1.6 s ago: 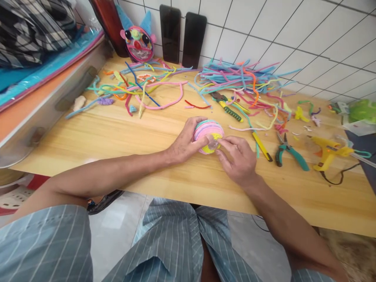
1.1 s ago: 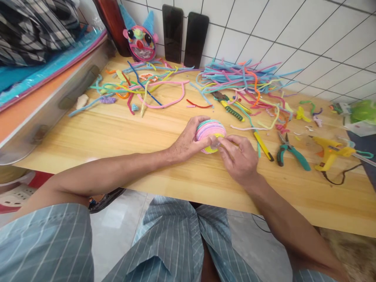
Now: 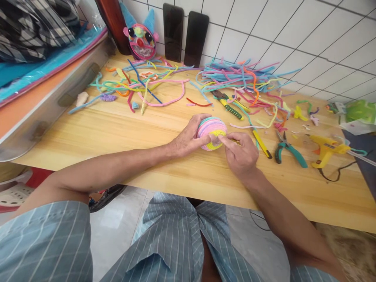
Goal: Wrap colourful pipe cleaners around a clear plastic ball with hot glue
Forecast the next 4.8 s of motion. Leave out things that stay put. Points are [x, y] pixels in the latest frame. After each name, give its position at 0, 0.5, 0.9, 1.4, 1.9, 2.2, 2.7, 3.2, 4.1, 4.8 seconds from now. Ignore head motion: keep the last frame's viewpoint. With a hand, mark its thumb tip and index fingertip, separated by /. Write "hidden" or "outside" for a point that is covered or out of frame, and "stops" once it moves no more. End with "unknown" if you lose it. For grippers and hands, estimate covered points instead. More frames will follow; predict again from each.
right hand: [226, 141]/[216, 137] [228, 140]/[219, 135] [228, 140]/[219, 134] [227, 142]/[217, 135] [223, 143]/[216, 133] [222, 143]/[217, 131] [220, 145]/[218, 128] [216, 150]/[222, 127] [222, 141]/[215, 130] [236, 133]/[231, 130]

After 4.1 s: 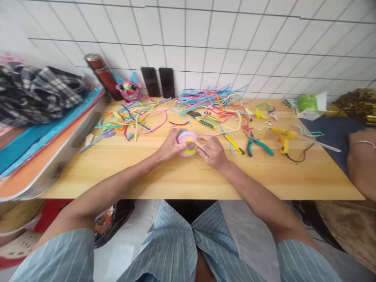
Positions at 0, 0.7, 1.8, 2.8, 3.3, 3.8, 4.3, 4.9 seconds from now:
yellow hot glue gun: [285, 137] [285, 137] [283, 127] [216, 146] stops
yellow pipe cleaner: [193, 141] [198, 141] [198, 132] stops
right hand: [198, 148]/[191, 141] [206, 140]/[203, 139] [274, 129]/[278, 133] [211, 150]/[210, 148] [209, 149]/[209, 147] stops

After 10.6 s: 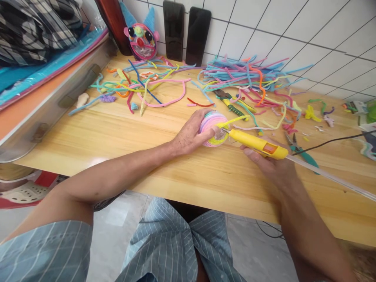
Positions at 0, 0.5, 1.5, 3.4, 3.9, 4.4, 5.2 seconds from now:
ball wrapped in pipe cleaners: [214, 128] [214, 128] [214, 129] [213, 130] [210, 130] [207, 132] [213, 130]
yellow hot glue gun: [259, 143] [258, 144] [257, 143] [255, 145] outside [350, 152] [357, 158]
yellow pipe cleaner: [231, 121] [231, 121] [233, 121] [231, 122] [228, 120] [224, 124] [221, 127]
left hand: [217, 129]/[215, 113] [218, 129]/[214, 112] [219, 129]/[215, 113] [214, 129]/[212, 113] [214, 128]/[207, 114] [209, 133]/[203, 115] [218, 131]/[211, 113]
right hand: [243, 149]/[245, 151] [243, 149]/[245, 152] [240, 149]/[245, 152] [238, 148]/[242, 152] [351, 145]/[353, 152] [338, 158]/[347, 165] [229, 132]/[222, 125]

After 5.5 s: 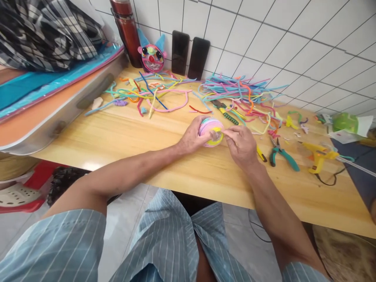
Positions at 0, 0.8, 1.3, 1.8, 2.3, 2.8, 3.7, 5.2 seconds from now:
left hand: [215, 133]/[209, 119] [218, 134]/[208, 122] [217, 134]/[209, 122] [216, 132]/[210, 119] [214, 133]/[211, 119] [217, 132]/[213, 119] [213, 128]/[210, 119] [215, 123]/[209, 120]

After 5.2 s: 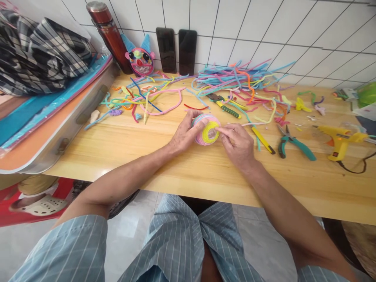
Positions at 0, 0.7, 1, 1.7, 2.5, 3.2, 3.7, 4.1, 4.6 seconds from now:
yellow hot glue gun: [341, 139] [341, 139] [341, 139] [341, 139] [341, 139] [341, 139] [341, 139] [341, 139] [348, 137]
yellow pipe cleaner: [214, 126] [211, 125] [211, 126] [212, 124] [216, 128] [216, 127] [217, 124] [222, 122] [217, 124]
left hand: [208, 120]/[204, 117] [191, 102]/[189, 114] [188, 103]/[189, 109] [209, 127]/[207, 114] [212, 134]/[208, 115] [214, 135]/[209, 114] [212, 135]/[210, 112] [212, 133]/[207, 113] [211, 133]/[206, 113]
right hand: [222, 133]/[212, 129] [221, 133]/[210, 129] [220, 133]/[210, 129] [222, 133]/[210, 128] [226, 137]/[216, 129] [226, 133]/[216, 129] [227, 131]/[216, 128] [275, 122]/[268, 120] [328, 137]/[335, 139]

